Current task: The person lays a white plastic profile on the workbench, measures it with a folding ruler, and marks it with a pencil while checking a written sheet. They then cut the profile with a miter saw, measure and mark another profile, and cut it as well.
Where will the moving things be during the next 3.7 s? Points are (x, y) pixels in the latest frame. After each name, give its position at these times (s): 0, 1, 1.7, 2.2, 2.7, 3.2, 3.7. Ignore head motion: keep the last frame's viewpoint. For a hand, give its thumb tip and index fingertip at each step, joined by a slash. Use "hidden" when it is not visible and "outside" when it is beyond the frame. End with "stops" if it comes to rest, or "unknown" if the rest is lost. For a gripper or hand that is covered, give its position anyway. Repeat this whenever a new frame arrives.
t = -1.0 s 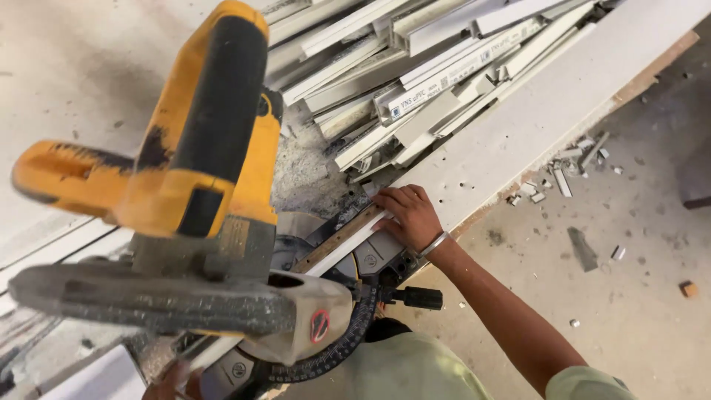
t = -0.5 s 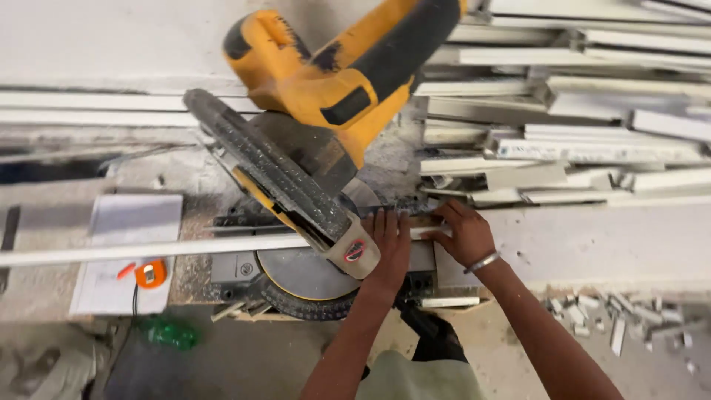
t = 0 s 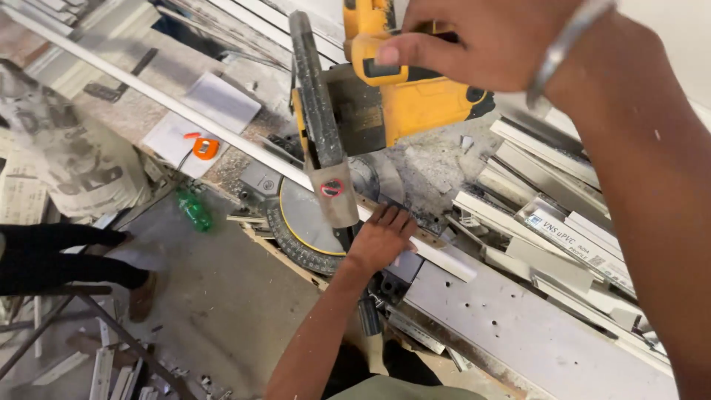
long white plastic profile: (239, 142) (272, 138) (222, 150) (207, 129) (192, 101) (196, 138) (216, 158)
yellow and black miter saw: (355, 117) (396, 159) (344, 153) (317, 144) (336, 148) (331, 161) (310, 159)
left hand: (412, 248)/(409, 223) (385, 232)/(381, 214) (393, 227)/(390, 216) (377, 237)/(380, 223) (404, 213)/(394, 183) (395, 210)/(381, 182) (383, 231)/(380, 208)
right hand: (380, 64)/(424, 46) (465, 206)/(489, 163) (368, 187)/(387, 143) (342, 150)/(378, 131) (350, 212)/(381, 176) (353, 242)/(375, 196) (333, 192)/(368, 155)

